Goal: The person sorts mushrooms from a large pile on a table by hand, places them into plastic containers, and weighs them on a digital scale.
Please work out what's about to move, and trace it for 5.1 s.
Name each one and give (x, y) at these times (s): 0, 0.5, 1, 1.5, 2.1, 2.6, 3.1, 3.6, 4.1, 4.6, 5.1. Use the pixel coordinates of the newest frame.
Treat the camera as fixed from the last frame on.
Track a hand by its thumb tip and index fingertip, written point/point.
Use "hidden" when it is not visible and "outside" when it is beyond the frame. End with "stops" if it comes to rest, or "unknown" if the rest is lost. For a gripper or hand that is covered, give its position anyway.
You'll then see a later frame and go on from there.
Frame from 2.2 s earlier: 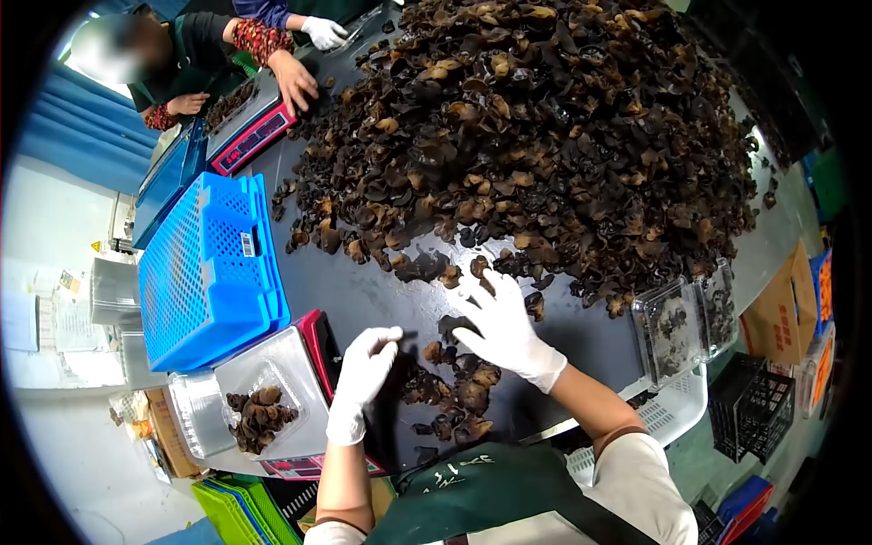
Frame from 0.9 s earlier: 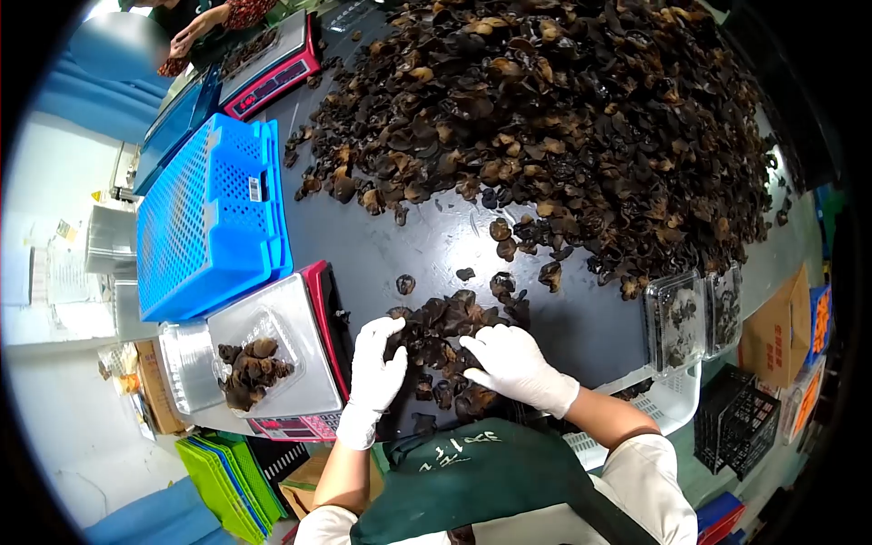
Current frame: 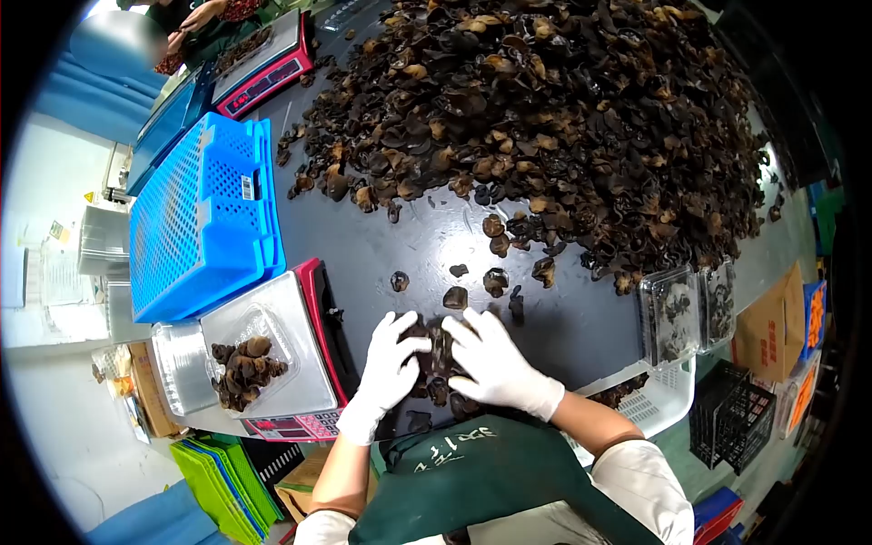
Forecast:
left hand: (412, 363)/(426, 345) (419, 435)/(395, 402) (429, 430)/(403, 394) (409, 411)/(391, 383) (381, 340)/(373, 311) (397, 381)/(399, 365) (399, 383)/(395, 372) (489, 442)/(500, 415) (414, 356)/(406, 328) (455, 390)/(450, 373) (466, 393)/(464, 377)
right hand: (456, 382)/(455, 347) (512, 367)/(499, 344) (468, 377)/(463, 352) (496, 326)/(490, 320) (528, 359)/(516, 349) (445, 360)/(450, 350) (586, 371)/(596, 368) (577, 375)/(578, 353) (531, 378)/(525, 343) (533, 344)/(525, 327) (609, 413)/(603, 399)

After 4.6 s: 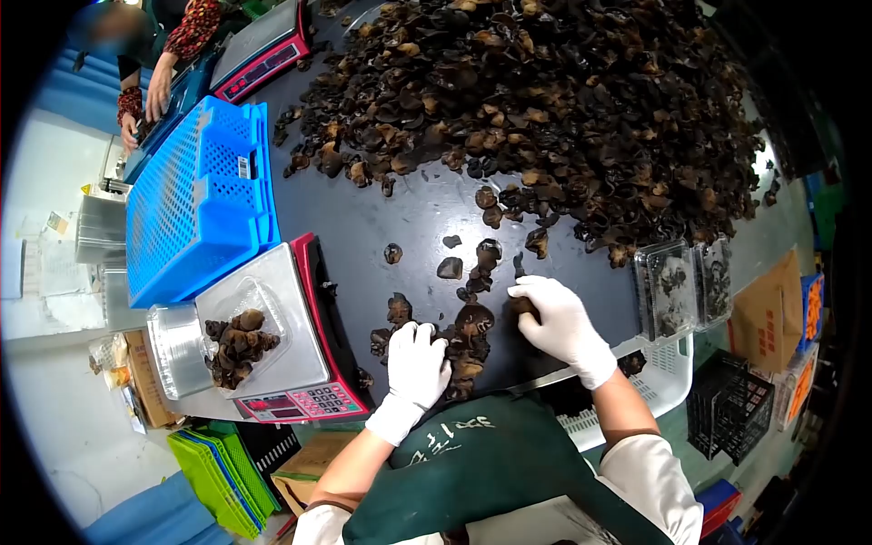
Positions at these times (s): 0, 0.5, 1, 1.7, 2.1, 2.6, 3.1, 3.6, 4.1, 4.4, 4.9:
handful of wood ear mushrooms: hidden hidden hidden (414, 338) (426, 331) (462, 257) (447, 265) (402, 344) (207, 362) (223, 338) (197, 355)
handful of wood ear mushrooms: hidden hidden hidden hidden hidden (498, 348) (526, 309) (523, 268) (340, 308) (231, 332) hidden
left hand: (449, 364)/(444, 345) (460, 362)/(457, 346) (390, 356)/(384, 332) (434, 344)/(399, 291) (432, 340)/(424, 302) (476, 268)/(468, 240) (460, 270)/(452, 248) (392, 325)/(413, 319) (207, 358)/(194, 340) (232, 340)/(212, 318) (185, 361)/(186, 328)
right hand: (527, 312)/(518, 294) (608, 386)/(601, 372) (475, 377)/(470, 363) (519, 374)/(518, 308) (456, 351)/(447, 321) (494, 358)/(492, 332) (515, 315)/(529, 310) (521, 278)/(528, 269) (324, 321)/(336, 311) (227, 339)/(229, 325) (331, 257)/(347, 256)

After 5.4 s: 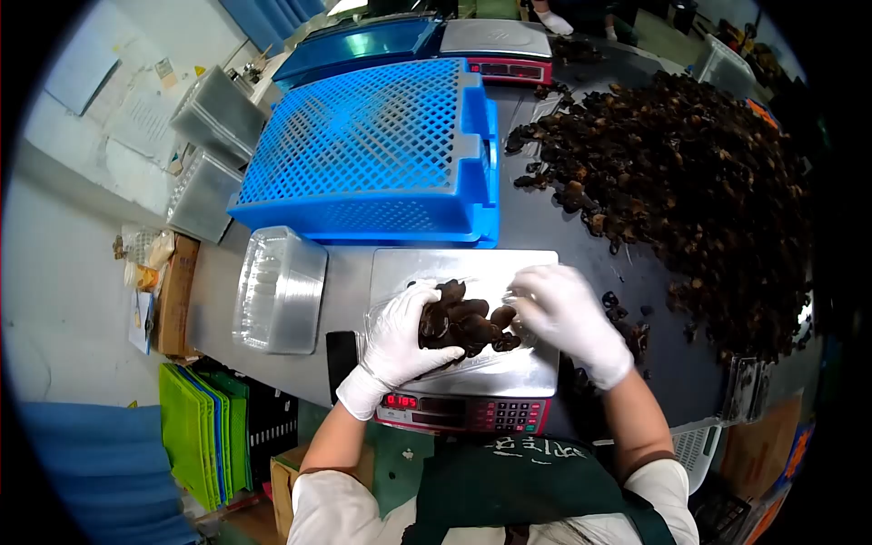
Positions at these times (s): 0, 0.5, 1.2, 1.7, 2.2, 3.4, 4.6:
clear plastic tray: (450, 330) (454, 328) (454, 328) (454, 328) (439, 332) (452, 333) (348, 129)
left hand: (456, 352)/(436, 298) (438, 351)/(437, 306) (404, 345)/(400, 305) (365, 326)/(362, 307) (383, 321)/(390, 308) (386, 337)/(369, 300) (306, 178)/(301, 172)
right hand: (521, 305)/(517, 289) (508, 301)/(501, 292) (470, 362)/(461, 347) (604, 304)/(609, 282) (468, 356)/(459, 310) (501, 349)/(496, 296) (509, 244)/(501, 232)

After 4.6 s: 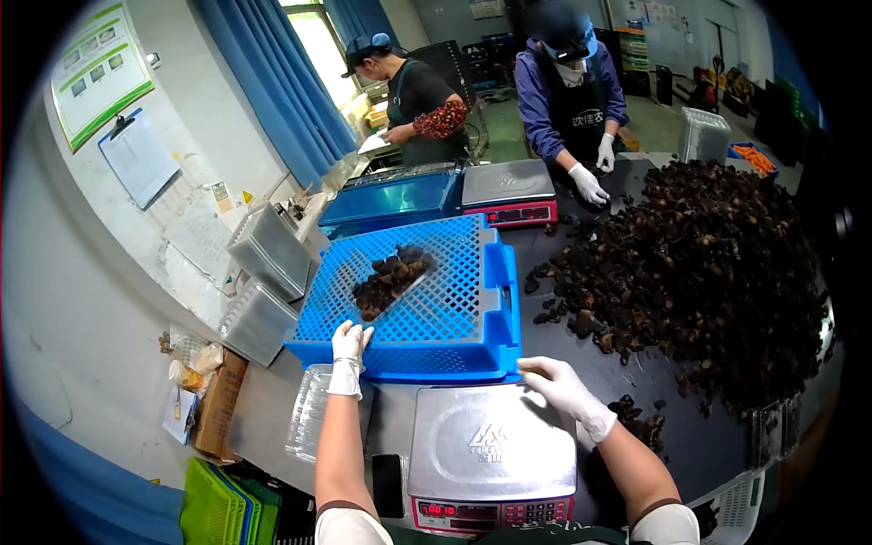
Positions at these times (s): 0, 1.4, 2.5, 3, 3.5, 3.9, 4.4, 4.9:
clear plastic tray: (391, 283) (379, 259) stops
handful of wood ear mushrooms: hidden (644, 433) (710, 427) (710, 440) (649, 390) (617, 387) (468, 455) (513, 442)
handful of wood ear mushrooms: hidden (608, 461) (611, 450) (663, 417) (545, 477) (411, 465) (444, 447) (487, 446)
left hand: (357, 324)/(351, 318) (448, 478)/(453, 470) (604, 455)/(612, 441) (665, 429)/(666, 420) (552, 469)/(556, 463) (399, 441)/(403, 433) (435, 430)/(443, 428) (488, 466)/(492, 452)
right hand: (525, 377)/(520, 367) (673, 480)/(674, 469) (721, 404)/(716, 395) (708, 431)/(706, 434) (647, 396)/(648, 388) (609, 389)/(606, 383) (463, 463)/(463, 446) (586, 404)/(579, 400)

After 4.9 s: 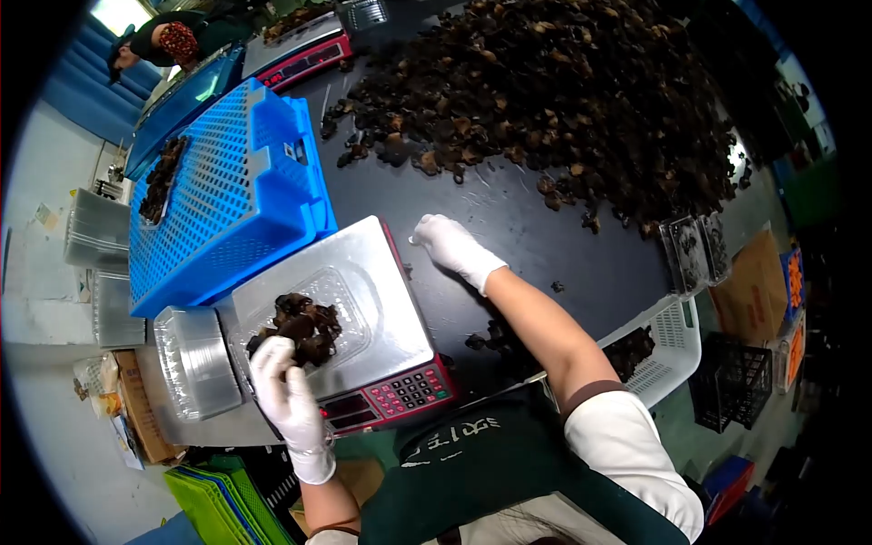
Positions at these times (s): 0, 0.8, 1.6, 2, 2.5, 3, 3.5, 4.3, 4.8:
handful of wood ear mushrooms: hidden (517, 339) (551, 304) (359, 317) (341, 316) (341, 316) hidden hidden hidden
handful of wood ear mushrooms: hidden (486, 365) (497, 349) (264, 354) (268, 356) (268, 356) hidden hidden hidden
left hand: (292, 365)/(290, 346) (494, 374)/(490, 365) (503, 349)/(505, 338) (271, 355)/(251, 336) (232, 363)/(228, 332) (243, 361)/(231, 341) (285, 361)/(267, 330) (552, 253)/(555, 244) (562, 209)/(562, 185)
right hand: (424, 241)/(415, 239) (529, 370)/(537, 357) (553, 271)/(545, 280) (331, 322)/(330, 314) (334, 326)/(313, 267) (484, 356)/(473, 331) (467, 355)/(461, 347) (594, 236)/(591, 232) (591, 207)/(597, 208)

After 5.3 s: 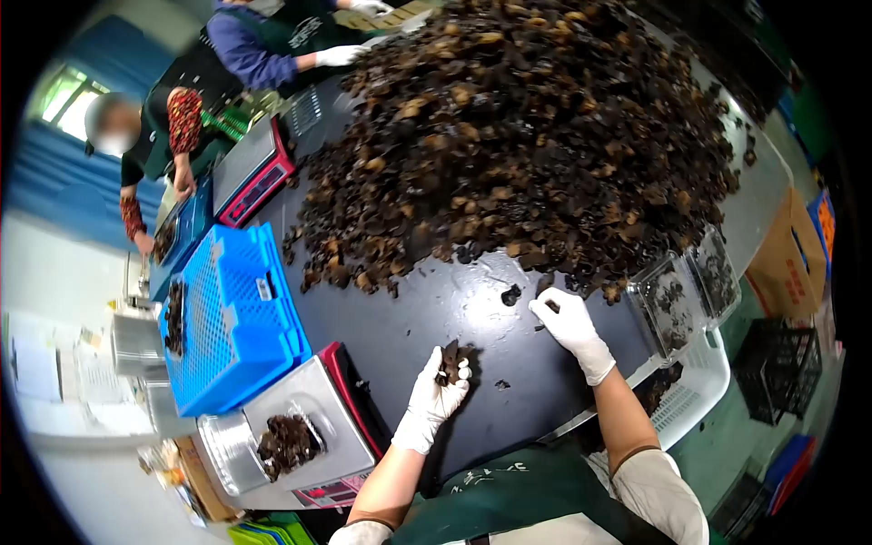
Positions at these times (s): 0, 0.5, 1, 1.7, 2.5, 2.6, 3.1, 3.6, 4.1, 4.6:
handful of wood ear mushrooms: (451, 364) (419, 436) (263, 449) hidden hidden hidden hidden hidden hidden hidden
left hand: (434, 346)/(453, 343) (398, 420)/(432, 417) (255, 461)/(253, 455) (259, 471)/(234, 451) (261, 470)/(244, 440) (270, 474)/(246, 447) (282, 470)/(260, 452) (280, 469)/(263, 455) (266, 469)/(268, 458) (268, 480)/(267, 470)
right hand: (530, 303)/(535, 308) (494, 304)/(501, 297) (310, 440)/(307, 425) (303, 441)/(282, 416) (314, 418)/(300, 392) (404, 340)/(402, 322) (488, 284)/(497, 269) (553, 358)/(544, 350) (493, 302)/(493, 293) (508, 253)/(518, 236)

